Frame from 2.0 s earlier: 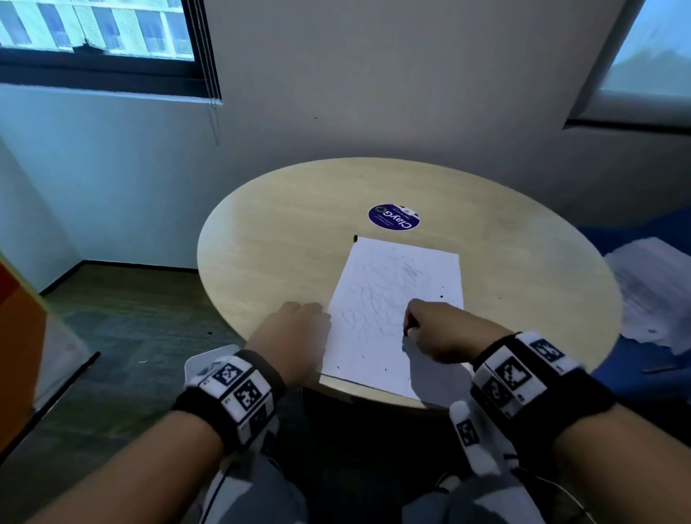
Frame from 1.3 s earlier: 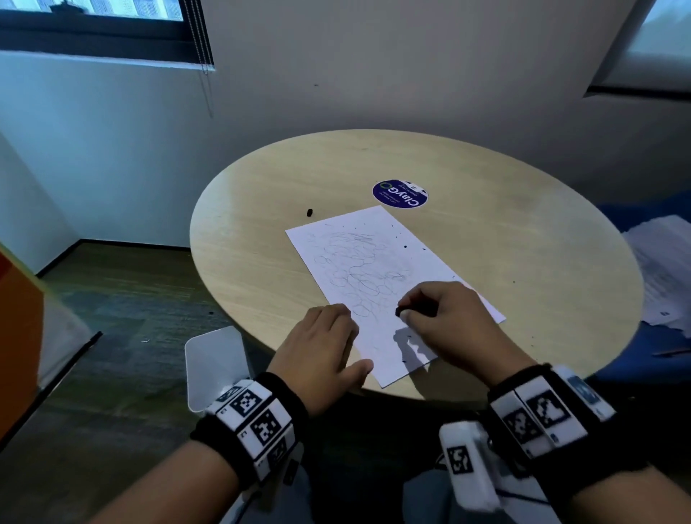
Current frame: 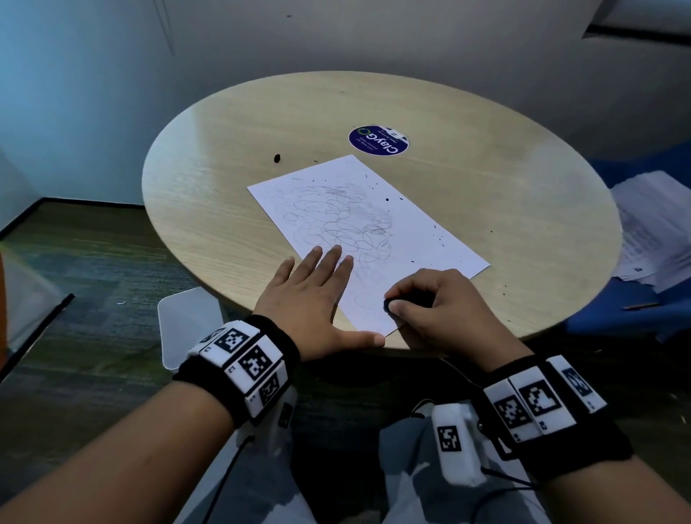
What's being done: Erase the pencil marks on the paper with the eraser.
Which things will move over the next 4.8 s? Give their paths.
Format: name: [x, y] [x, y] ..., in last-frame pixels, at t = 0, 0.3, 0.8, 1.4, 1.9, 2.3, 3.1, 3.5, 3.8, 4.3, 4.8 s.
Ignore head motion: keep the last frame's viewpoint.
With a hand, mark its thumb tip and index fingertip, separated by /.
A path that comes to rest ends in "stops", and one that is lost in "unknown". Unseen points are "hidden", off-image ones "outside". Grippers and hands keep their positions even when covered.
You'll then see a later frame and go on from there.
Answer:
small black eraser: [389, 306] [386, 305] [368, 324] [366, 325] [375, 304] [371, 304] [360, 293] [357, 297] [356, 289] [354, 316] [348, 297]
right hand: [398, 304]/[392, 304] [388, 307]/[382, 305] [376, 324]/[367, 326] [374, 324]/[368, 325] [381, 305]/[373, 306] [379, 307]/[371, 309] [369, 296]/[360, 298] [367, 301]/[358, 303] [362, 287]/[355, 290] [363, 308]/[354, 311] [356, 293]/[348, 297]

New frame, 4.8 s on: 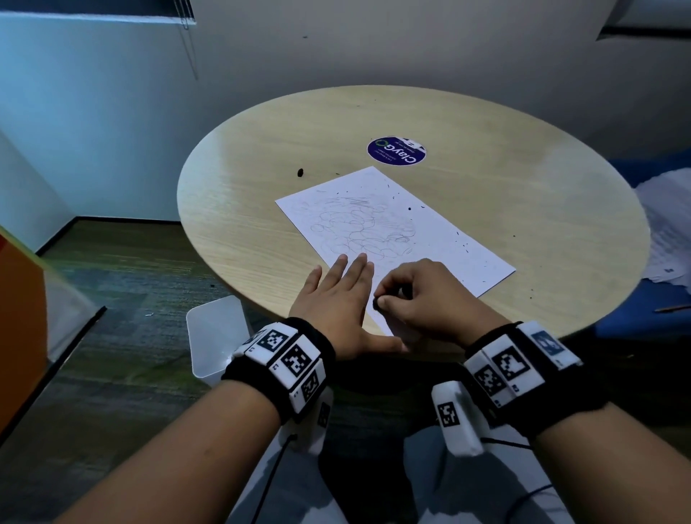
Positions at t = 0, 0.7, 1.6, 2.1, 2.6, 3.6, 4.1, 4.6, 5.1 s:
small black eraser: [377, 304] [381, 312] [414, 298] [404, 332] [433, 287] [412, 283] [392, 301] [402, 282] [389, 288]
left hand: [406, 342]/[372, 258] [408, 344]/[370, 258] [409, 343]/[371, 257] [410, 344]/[370, 258] [409, 313]/[374, 253] [406, 320]/[378, 251] stops
right hand: [384, 300]/[377, 304] [389, 303]/[383, 308] [419, 297]/[411, 300] [414, 327]/[409, 331] [439, 288]/[434, 286] [417, 283]/[412, 287] [401, 299]/[395, 303] [408, 280]/[403, 285] [396, 292]/[390, 297]

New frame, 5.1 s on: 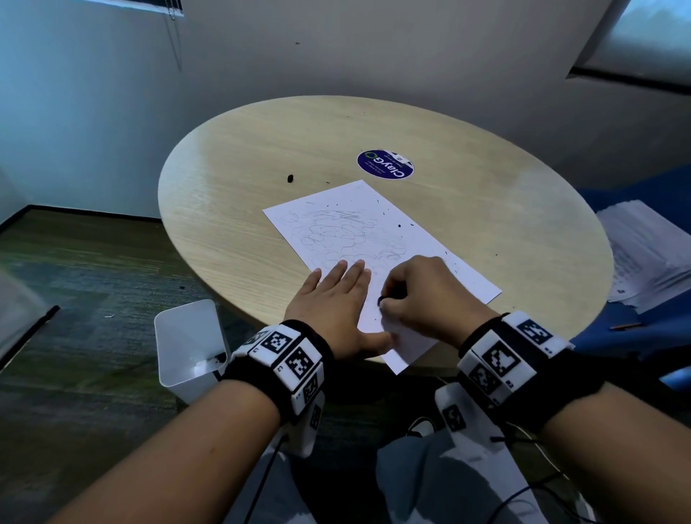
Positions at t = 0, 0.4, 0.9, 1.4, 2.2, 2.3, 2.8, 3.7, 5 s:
white paper with pencil scribbles: [379, 266] [379, 266] [379, 265] [379, 266] [372, 267] [360, 265] [359, 271] stops
small black eraser: [381, 301] [367, 311] [388, 291] [373, 301] [359, 312] [369, 312] [401, 309] [372, 321] [365, 317]
left hand: [392, 331]/[368, 260] [387, 329]/[368, 260] [396, 332]/[367, 260] [387, 333]/[356, 245] [378, 331]/[355, 247] [386, 329]/[354, 245] [400, 338]/[364, 266] [390, 335]/[364, 264] [391, 337]/[364, 265]
right hand: [388, 305]/[382, 310] [382, 310]/[379, 313] [395, 287]/[389, 293] [381, 304]/[374, 309] [374, 310]/[367, 315] [381, 311]/[372, 315] [407, 308]/[399, 312] [384, 320]/[375, 324] [383, 311]/[376, 317]

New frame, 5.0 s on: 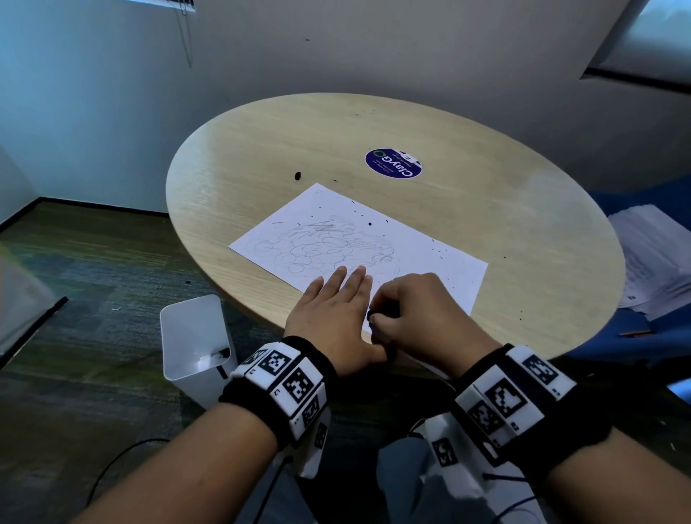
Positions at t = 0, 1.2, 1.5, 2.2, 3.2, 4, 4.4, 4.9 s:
small black eraser: [370, 317] [407, 306] [397, 310] [387, 315] [378, 315] [373, 323] [379, 317] [381, 320]
right hand: [388, 311]/[382, 316] [416, 308]/[408, 310] [402, 311]/[394, 314] [391, 321]/[383, 325] [387, 319]/[376, 323] [389, 318]/[379, 320] [394, 313]/[384, 315] [390, 322]/[381, 325]

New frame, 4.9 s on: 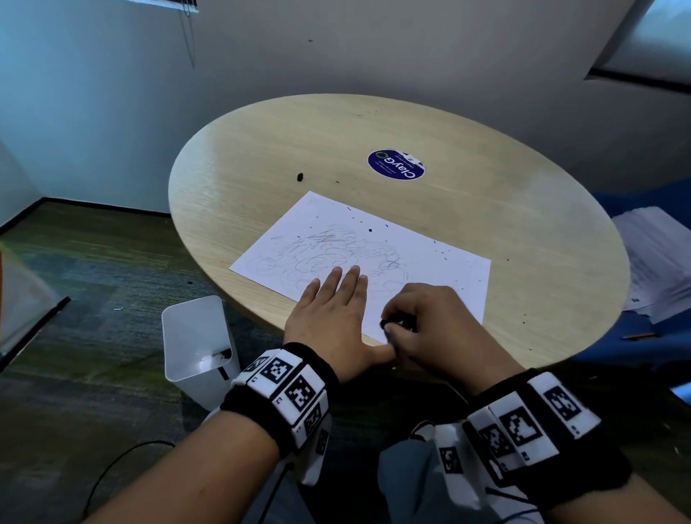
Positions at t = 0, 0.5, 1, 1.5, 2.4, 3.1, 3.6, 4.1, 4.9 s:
small black eraser: [383, 324] [405, 310] [383, 320] [404, 314] [397, 315] [385, 314] [394, 305] [375, 315] [432, 295]
right hand: [392, 326]/[383, 329] [415, 309]/[404, 312] [392, 320]/[383, 321] [406, 317]/[397, 320] [404, 313]/[396, 316] [399, 309]/[390, 312] [400, 303]/[392, 308] [391, 309]/[383, 312] [441, 296]/[434, 297]

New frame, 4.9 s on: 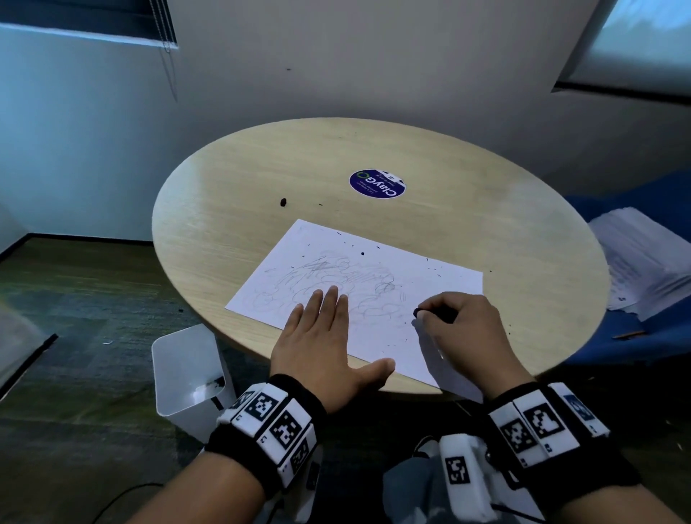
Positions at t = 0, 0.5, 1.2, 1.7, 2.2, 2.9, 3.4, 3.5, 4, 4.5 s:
small black eraser: [417, 312] [395, 336] [410, 323] [418, 326] [413, 314] [404, 315] [402, 325] [417, 313] [412, 319] [418, 324]
left hand: [392, 352]/[344, 283] [409, 350]/[377, 281] [414, 351]/[378, 280] stops
right hand: [426, 313]/[419, 314] [405, 335]/[397, 338] [416, 328]/[408, 332] [426, 325]/[419, 330] [415, 318]/[407, 323] [413, 315]/[405, 322] [415, 321]/[409, 326] [424, 311]/[418, 317] [417, 321]/[411, 326] [426, 324]/[421, 329]

